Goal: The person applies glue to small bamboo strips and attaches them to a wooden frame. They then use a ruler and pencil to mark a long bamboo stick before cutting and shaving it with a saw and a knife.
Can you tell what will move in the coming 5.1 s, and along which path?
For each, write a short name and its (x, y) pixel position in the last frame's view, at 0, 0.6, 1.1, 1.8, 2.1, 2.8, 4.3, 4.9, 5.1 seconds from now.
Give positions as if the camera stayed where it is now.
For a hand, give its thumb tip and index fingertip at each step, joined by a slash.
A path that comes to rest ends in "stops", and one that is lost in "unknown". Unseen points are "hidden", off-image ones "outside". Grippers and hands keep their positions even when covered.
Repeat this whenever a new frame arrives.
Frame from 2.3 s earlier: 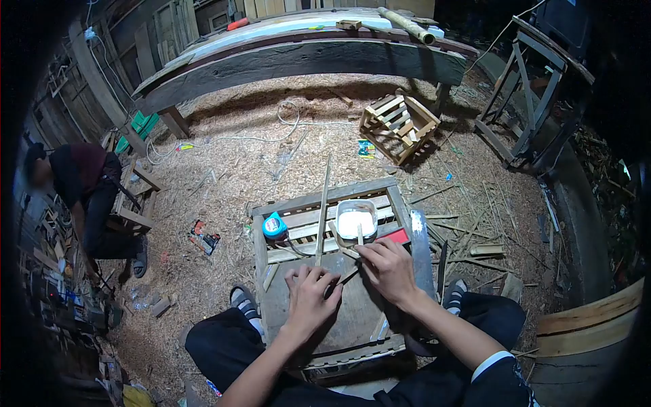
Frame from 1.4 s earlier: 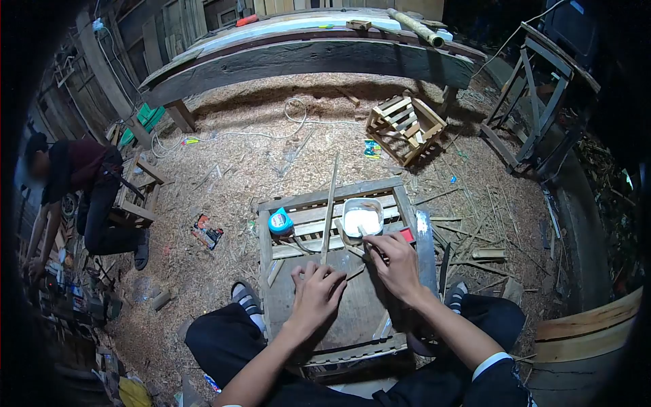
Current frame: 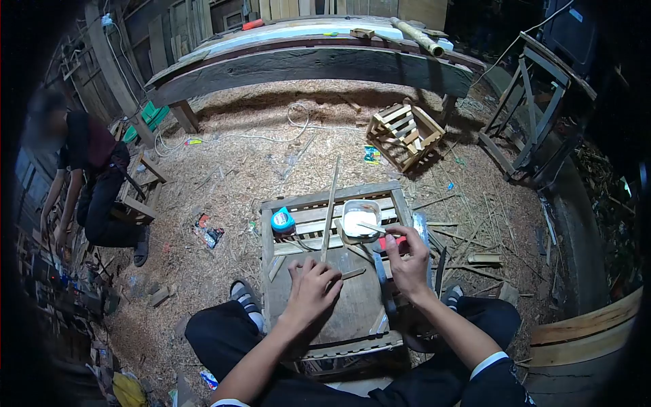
flat bamboo glue applicator stick: (377, 229) (373, 275) (366, 285) (365, 287) (367, 287) (369, 286) (372, 284) stops
short bamboo strip: (350, 275) (348, 287) (344, 293) stops
left hand: (339, 281)/(337, 273) (336, 294)/(334, 284) (336, 296)/(332, 289) (338, 300)/(333, 294) (341, 302)/(334, 297) stops
right hand: (387, 236)/(387, 229) (395, 272)/(393, 266) (387, 284)/(385, 275) (389, 281)/(386, 275) (393, 281)/(389, 274) (396, 281)/(392, 276) (398, 282)/(395, 275) (398, 292)/(397, 284) (399, 290)/(398, 282)

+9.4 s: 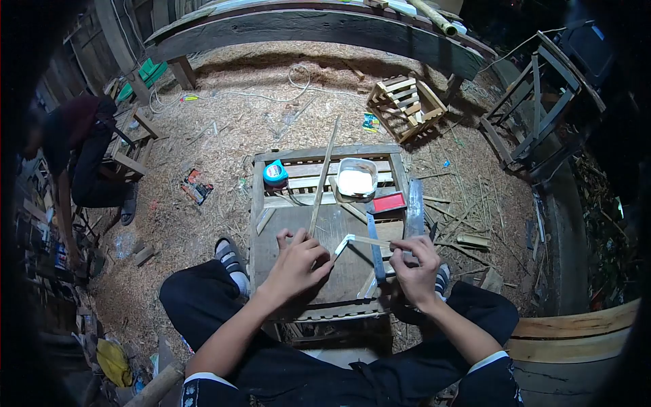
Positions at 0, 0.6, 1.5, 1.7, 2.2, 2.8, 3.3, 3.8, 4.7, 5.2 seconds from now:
flat bamboo glue applicator stick: (371, 241) (374, 238) (374, 238) (370, 241) (371, 236) (371, 239) (368, 246) (363, 253) (366, 250) (357, 259)
right hand: (396, 248)/(396, 241) (400, 246)/(400, 239) (396, 247)/(395, 239) (391, 250)/(391, 242) (396, 244)/(395, 236) (396, 247)/(395, 239) (391, 253)/(390, 245) (387, 260)/(385, 252) (389, 258)/(387, 250) (382, 265)/(381, 257)

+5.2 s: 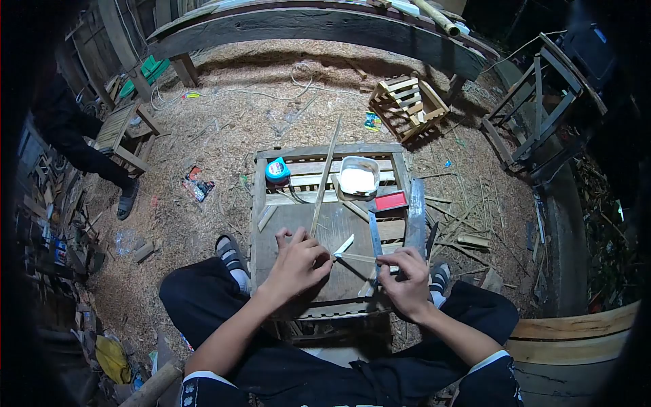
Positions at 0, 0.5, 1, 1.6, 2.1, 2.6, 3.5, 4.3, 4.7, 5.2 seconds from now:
flat bamboo glue applicator stick: (359, 257) (366, 252) (359, 259) (364, 256) (359, 263) (365, 253) (359, 262) (369, 245) (372, 238) (368, 239)
right hand: (384, 264)/(383, 256) (389, 258)/(388, 250) (383, 266)/(381, 259) (389, 262)/(387, 255) (385, 268)/(383, 260) (389, 260)/(388, 252) (383, 267)/(381, 260) (397, 252)/(395, 245) (398, 248)/(398, 241) (396, 248)/(394, 239)

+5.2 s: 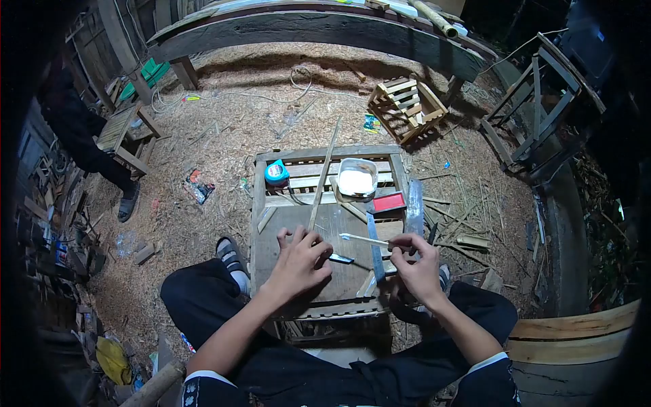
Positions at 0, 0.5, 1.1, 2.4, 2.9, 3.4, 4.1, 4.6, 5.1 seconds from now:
flat bamboo glue applicator stick: (366, 239) (368, 239) (355, 248) (348, 244) (348, 244) (347, 242) (346, 241) (349, 245) (353, 241)
left hand: (326, 264)/(326, 250) (329, 265)/(330, 247) (323, 271)/(322, 263) (321, 274)/(325, 254) (321, 274)/(326, 255) (321, 273)/(326, 254) (322, 272)/(326, 254) (321, 274)/(327, 255) (336, 275)/(328, 250)
right hand: (393, 248)/(392, 239) (394, 246)/(391, 232) (380, 247)/(376, 241) (375, 243)/(371, 237) (375, 243)/(371, 237) (374, 242)/(370, 237) (374, 242)/(371, 237) (375, 242)/(372, 237) (381, 240)/(377, 235)

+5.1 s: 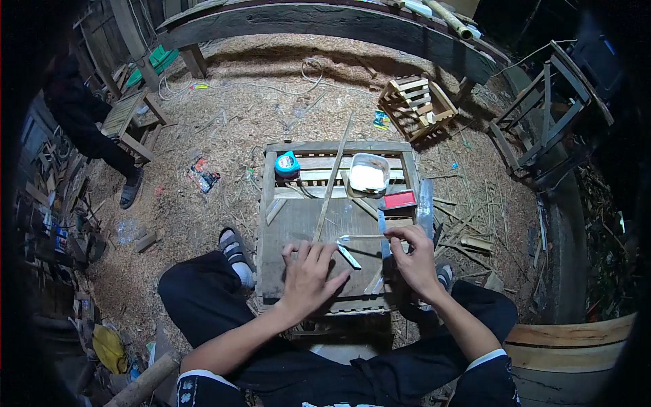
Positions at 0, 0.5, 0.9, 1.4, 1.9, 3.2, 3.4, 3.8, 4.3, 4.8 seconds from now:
flat bamboo glue applicator stick: (364, 237) (368, 242) (369, 247) (373, 247) (372, 249) (368, 238) (376, 221) (385, 196) (370, 193) (370, 193)
left hand: (345, 271)/(338, 246) (354, 269)/(334, 223) (355, 271)/(334, 219) (357, 269)/(336, 217) (354, 269)/(336, 218) (354, 268)/(331, 219) (352, 267)/(331, 216) (351, 267)/(336, 217) stops
right hand: (393, 237)/(389, 232) (397, 241)/(392, 236) (394, 243)/(391, 238) (396, 242)/(394, 238) (395, 243)/(393, 239) (393, 232)/(391, 228) (402, 228)/(395, 220) (392, 211)/(388, 198) (370, 218)/(369, 199) (365, 227)/(361, 212)

